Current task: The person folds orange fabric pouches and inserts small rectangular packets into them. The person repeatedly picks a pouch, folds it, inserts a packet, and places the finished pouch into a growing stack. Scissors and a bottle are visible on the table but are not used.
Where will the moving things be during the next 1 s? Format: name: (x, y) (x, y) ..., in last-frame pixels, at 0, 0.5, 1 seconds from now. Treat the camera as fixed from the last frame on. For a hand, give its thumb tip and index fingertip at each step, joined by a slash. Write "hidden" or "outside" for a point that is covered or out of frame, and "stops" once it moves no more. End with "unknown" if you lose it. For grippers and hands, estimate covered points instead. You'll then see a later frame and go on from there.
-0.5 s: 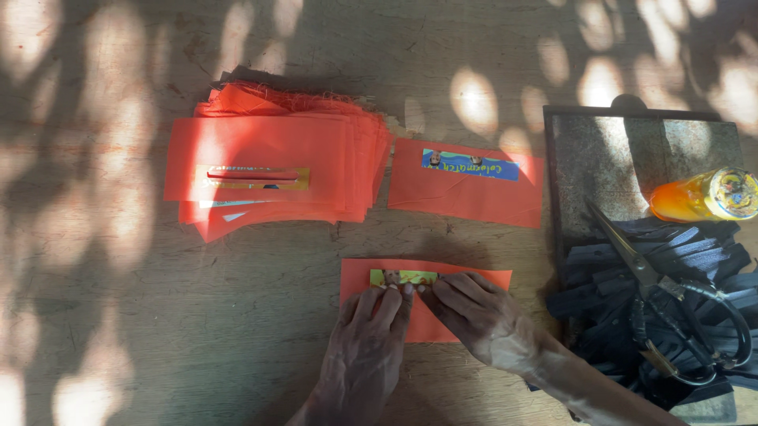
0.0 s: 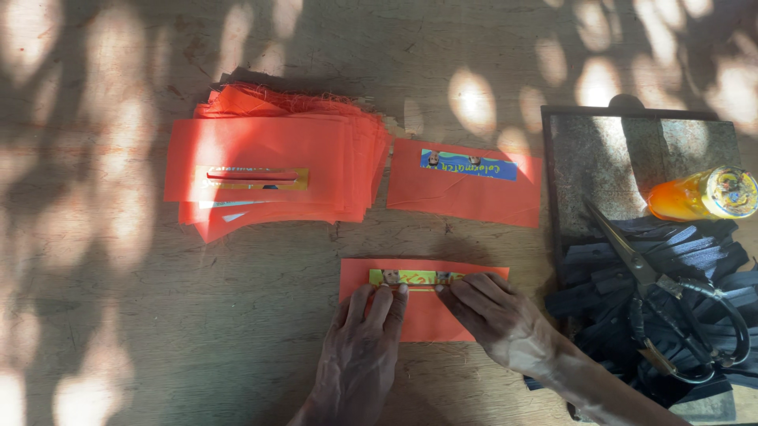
left hand: (392, 333)/(398, 288) (383, 331)/(390, 287) (400, 347)/(394, 343)
right hand: (461, 314)/(446, 286) (485, 313)/(468, 289) (470, 301)/(477, 275)

